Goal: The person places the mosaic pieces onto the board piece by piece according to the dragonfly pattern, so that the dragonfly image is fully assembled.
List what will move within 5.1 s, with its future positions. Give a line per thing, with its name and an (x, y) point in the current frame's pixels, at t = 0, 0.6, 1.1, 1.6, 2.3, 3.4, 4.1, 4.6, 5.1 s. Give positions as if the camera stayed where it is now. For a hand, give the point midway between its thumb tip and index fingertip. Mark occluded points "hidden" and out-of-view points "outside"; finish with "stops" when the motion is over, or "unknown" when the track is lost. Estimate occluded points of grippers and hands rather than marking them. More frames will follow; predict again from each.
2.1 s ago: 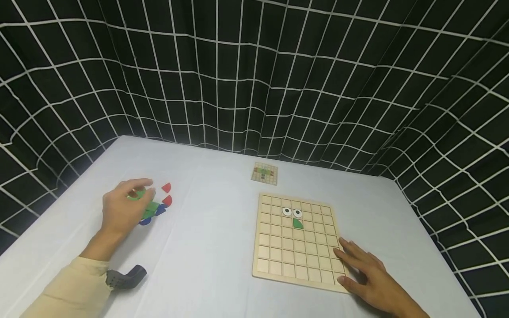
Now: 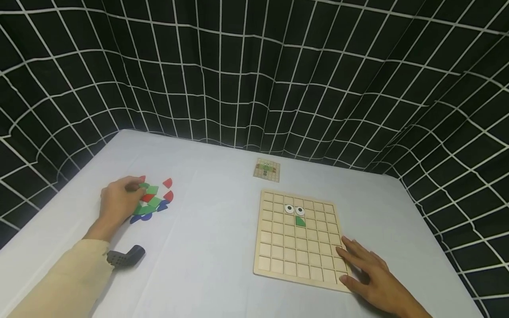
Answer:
green quarter-circle piece: (142, 185) (141, 188) (141, 186) (150, 180) (196, 185) (266, 206) (283, 215) (287, 219) (289, 221)
left hand: (147, 185) (146, 187) (149, 185) (160, 177) (207, 184) (278, 205) (297, 216) (298, 219) (293, 219)

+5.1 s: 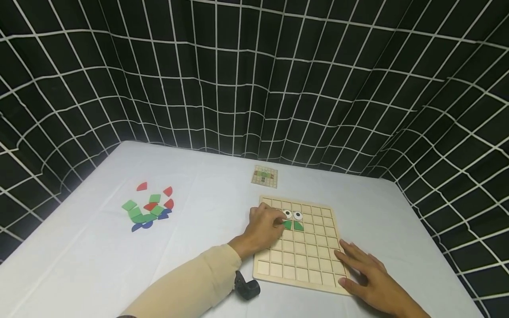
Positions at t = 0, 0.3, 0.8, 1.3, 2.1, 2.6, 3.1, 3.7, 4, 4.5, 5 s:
green quarter-circle piece: (148, 217) (148, 217) (148, 217) (148, 217) (148, 217) (148, 217) (148, 217) (142, 216) (160, 218) (166, 220) (168, 219)
left hand: (291, 223) (292, 223) (295, 224) (291, 220) (220, 199) (165, 193) (149, 204) (155, 213) (160, 216) (168, 217) (171, 218)

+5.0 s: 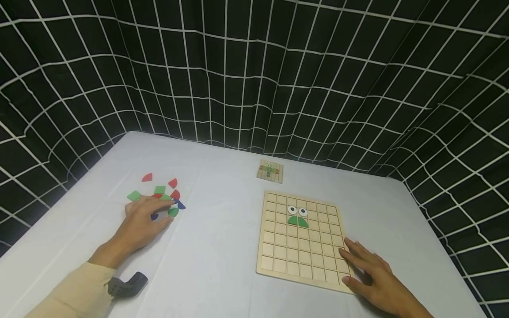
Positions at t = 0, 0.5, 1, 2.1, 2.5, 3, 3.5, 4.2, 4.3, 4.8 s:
green quarter-circle piece: (173, 212) (181, 207) (213, 206) (285, 223) (300, 229) (305, 234) stops
left hand: (176, 211) (181, 208) (215, 207) (290, 222) (306, 230) (312, 234) (310, 234) (309, 230) (309, 230) (293, 219)

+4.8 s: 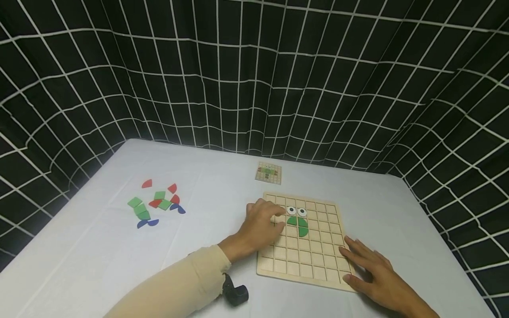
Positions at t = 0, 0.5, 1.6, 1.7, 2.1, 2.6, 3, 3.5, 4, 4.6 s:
green quarter-circle piece: (143, 216) (143, 216) (143, 216) (143, 216) (145, 215) (144, 210) (145, 212) (153, 216) (153, 214) (158, 209)
left hand: (291, 218) (240, 202) (146, 197) (143, 198) (145, 207) (150, 209) (157, 211) (161, 212) (163, 212) (169, 206)

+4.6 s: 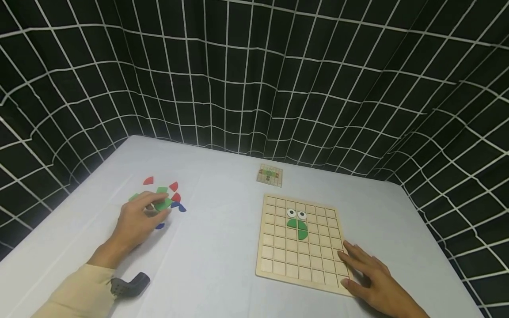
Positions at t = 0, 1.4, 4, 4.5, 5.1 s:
green quarter-circle piece: (161, 207) (217, 205) (287, 239) (288, 239) (287, 235)
left hand: (171, 204) (231, 205) (301, 241) (302, 243) (299, 237)

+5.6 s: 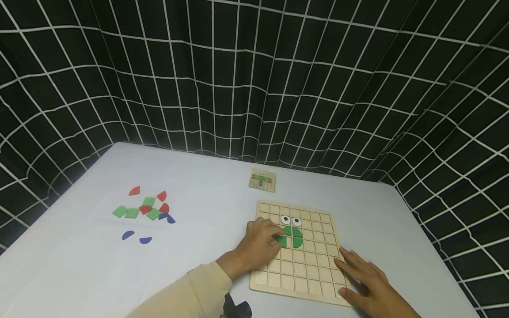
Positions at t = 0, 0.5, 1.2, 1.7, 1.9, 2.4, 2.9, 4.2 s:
left hand: (288, 239) (290, 239) (294, 238) (287, 231) (276, 228) (231, 217) (181, 199) (157, 211)

